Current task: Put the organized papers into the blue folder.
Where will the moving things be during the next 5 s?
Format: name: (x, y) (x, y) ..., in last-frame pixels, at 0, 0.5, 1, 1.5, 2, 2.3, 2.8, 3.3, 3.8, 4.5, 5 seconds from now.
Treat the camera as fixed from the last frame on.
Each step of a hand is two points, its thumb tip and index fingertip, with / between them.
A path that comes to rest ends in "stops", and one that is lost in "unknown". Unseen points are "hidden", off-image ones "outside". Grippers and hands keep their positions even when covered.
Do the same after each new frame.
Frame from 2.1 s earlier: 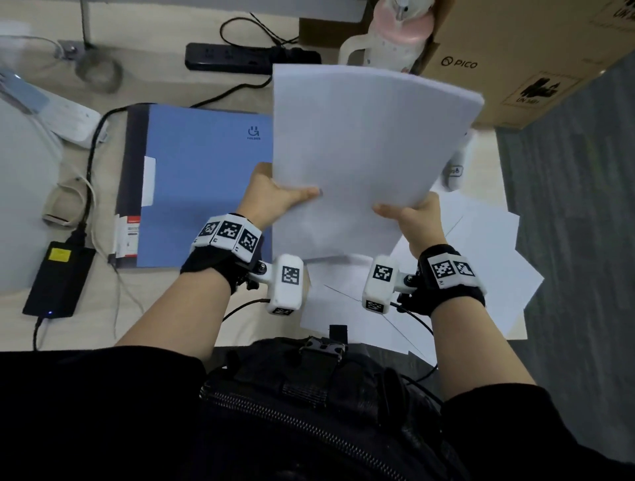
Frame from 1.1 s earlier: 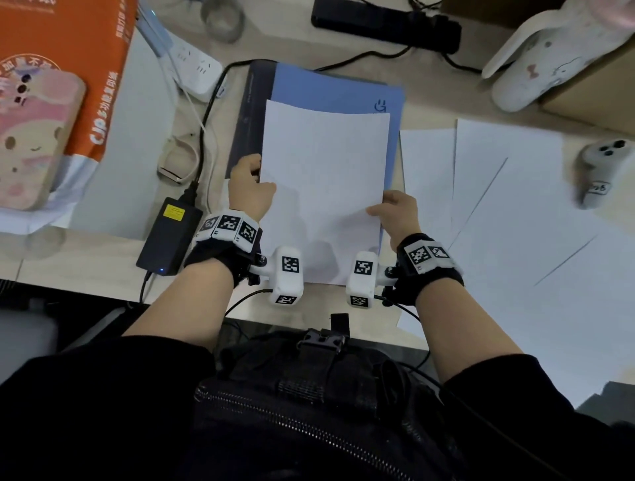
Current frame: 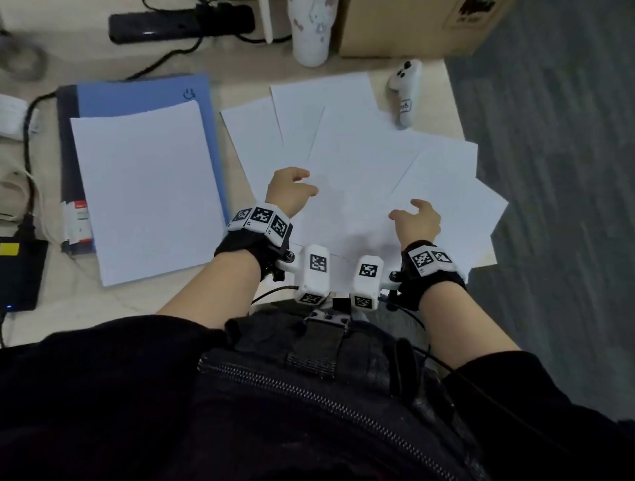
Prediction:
bunch of white paper sheets: (357, 178) (360, 180) (355, 179) (364, 182) (336, 185) (327, 183) (326, 173) (323, 169) (323, 172) (326, 166) (331, 176)
left hand: (314, 189)/(308, 173) (321, 211)/(297, 188) (314, 203)/(296, 190) (320, 207)/(321, 194) (271, 217)/(273, 215) (278, 195)/(239, 173) (287, 178)/(272, 171) (284, 162)/(250, 156) (290, 166)/(278, 158) (294, 165)/(274, 165) (306, 168)/(292, 168)
right hand: (393, 213)/(410, 201) (429, 236)/(470, 238) (413, 240)/(451, 244) (402, 250)/(426, 245) (392, 231)/(398, 221) (384, 216)/(390, 206) (353, 199)/(359, 192) (348, 180)/(356, 174) (343, 176)/(347, 171) (351, 185)/(355, 177) (361, 197)/(375, 194)

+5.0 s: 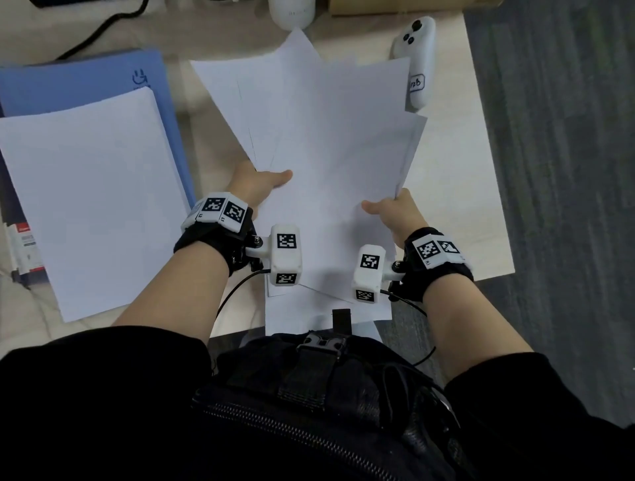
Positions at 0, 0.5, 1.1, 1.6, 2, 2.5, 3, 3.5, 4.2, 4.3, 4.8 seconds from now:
bunch of white paper sheets: (325, 174) (303, 119) outside outside outside (252, 3) (241, 24) (252, 62) (256, 125) (256, 115) (273, 100)
left hand: (295, 171)/(279, 168) (265, 153)/(241, 144) (165, 71)/(128, 32) (141, 67)/(135, 39) (193, 111)/(175, 88) (208, 104)/(190, 84) (190, 106)/(149, 43) (212, 129)/(181, 77) (204, 120)/(164, 82) (213, 111)/(177, 70) (213, 115)/(188, 67)
right hand: (361, 202)/(379, 195) (354, 181)/(370, 157) (355, 110)/(380, 65) (372, 98)/(397, 66) (352, 132)/(372, 95) (340, 137)/(366, 95) (347, 118)/(363, 58) (321, 125)/(335, 78) (315, 143)/(323, 104) (307, 133)/(315, 93) (324, 121)/(336, 71)

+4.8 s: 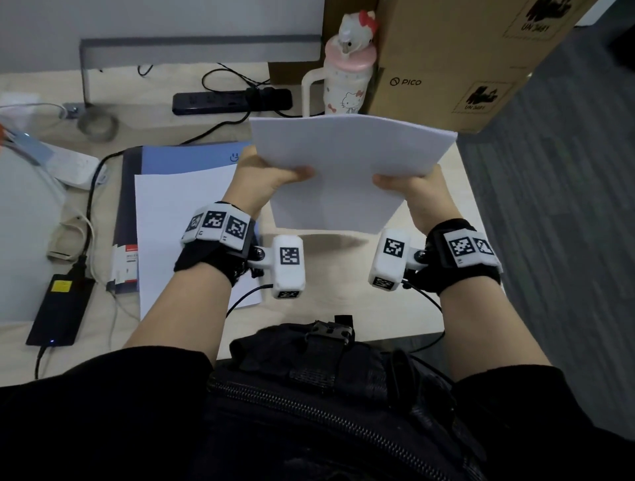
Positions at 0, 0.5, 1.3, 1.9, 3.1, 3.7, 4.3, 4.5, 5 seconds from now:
bunch of white paper sheets: (344, 171) (346, 185) (348, 180) (230, 220) (197, 234) (202, 236) (197, 235) (196, 224) (286, 190)
left hand: (308, 176)/(303, 151) (312, 191)/(306, 169) (306, 206)/(294, 190) (188, 236)/(182, 225) (147, 253)/(152, 245) (150, 249)/(144, 255) (151, 251)/(142, 259) (143, 245)/(128, 233) (243, 184)/(231, 182)
right hand: (373, 184)/(380, 159) (377, 202)/(381, 183) (373, 201)/(379, 184) (267, 221)/(269, 209) (249, 228)/(247, 210) (231, 235)/(248, 227) (219, 235)/(225, 216) (217, 230)/(219, 208) (316, 216)/(315, 196)

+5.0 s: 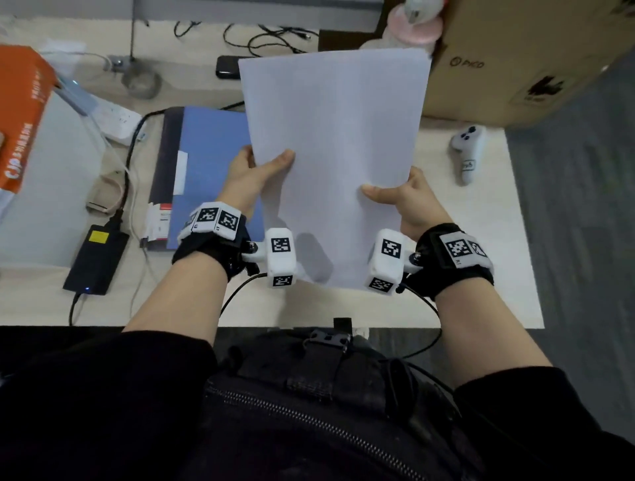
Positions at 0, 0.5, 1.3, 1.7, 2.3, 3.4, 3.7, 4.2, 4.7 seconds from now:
bunch of white paper sheets: (332, 164) (440, 168) (451, 190) (459, 193) (463, 194) (471, 189) (487, 214) (468, 254) (462, 255)
left hand: (291, 152)/(275, 150) (394, 190)/(387, 161) (416, 190)/(420, 169) (429, 183)/(430, 160) (452, 131)/(408, 140) (463, 144)/(457, 142) (483, 161)/(475, 161) (456, 196)/(455, 194) (427, 213)/(433, 210)
right hand: (361, 194)/(362, 172) (474, 205)/(484, 179) (485, 213)/(496, 195) (497, 212)/(503, 195) (509, 181)/(513, 171) (509, 185)/(521, 175) (535, 232)/(526, 256) (523, 265)/(518, 266) (528, 263)/(526, 262)

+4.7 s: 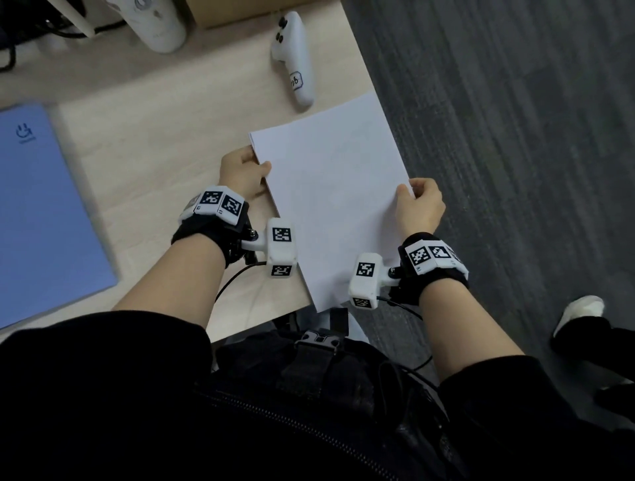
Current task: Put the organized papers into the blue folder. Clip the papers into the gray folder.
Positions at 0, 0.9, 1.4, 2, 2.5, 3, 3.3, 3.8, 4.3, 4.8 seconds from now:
bunch of white paper sheets: (337, 198) (336, 197) (338, 194) (371, 191) stops
blue folder: (40, 213) (40, 213) (40, 213) (40, 213) (61, 197) (70, 198) (72, 194) (107, 204) (185, 212) (213, 218)
gray folder: outside outside outside outside outside outside outside outside (29, 243) (67, 253)
white label strip: outside outside outside outside outside outside outside outside (64, 252) (105, 262)
left hand: (269, 168)/(276, 160) (269, 170)/(267, 168) (261, 178)/(255, 171) (106, 222)/(101, 206) outside outside outside outside (75, 285)/(88, 278) (119, 290)/(124, 283)
right hand: (406, 186)/(408, 182) (407, 184)/(407, 176) (400, 173)/(404, 165) (194, 209)/(187, 200) (81, 241)/(101, 229) (65, 231)/(79, 220) (46, 229)/(68, 215) (89, 231)/(120, 210) (184, 247)/(203, 236) (233, 252)/(243, 253)

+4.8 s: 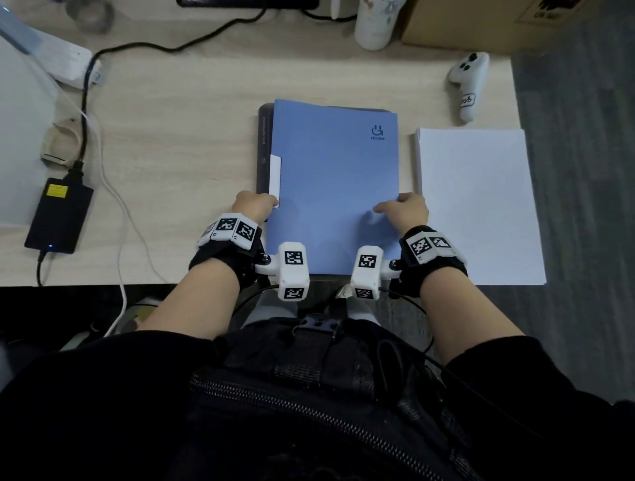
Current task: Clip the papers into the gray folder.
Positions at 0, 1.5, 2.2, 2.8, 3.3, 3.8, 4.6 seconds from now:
blue folder: (333, 188) (348, 140) (365, 136) (371, 159) (361, 154) (358, 156) (356, 161)
gray folder: (263, 159) hidden hidden (272, 263) stops
white label strip: (275, 180) (276, 191) (274, 208) (266, 207) (239, 170) (255, 188) (263, 214)
left hand: (277, 205)/(268, 206) (276, 189)/(270, 164) (276, 205)/(260, 170) (256, 204)/(255, 175) (230, 158)/(207, 154) (291, 201)/(300, 182) (299, 194)/(300, 180)
right hand: (377, 209)/(395, 209) (382, 189)/(424, 164) (432, 209)/(439, 184) (433, 214)/(436, 191) (431, 204)/(434, 181) (416, 195)/(409, 179) (436, 198)/(414, 191)

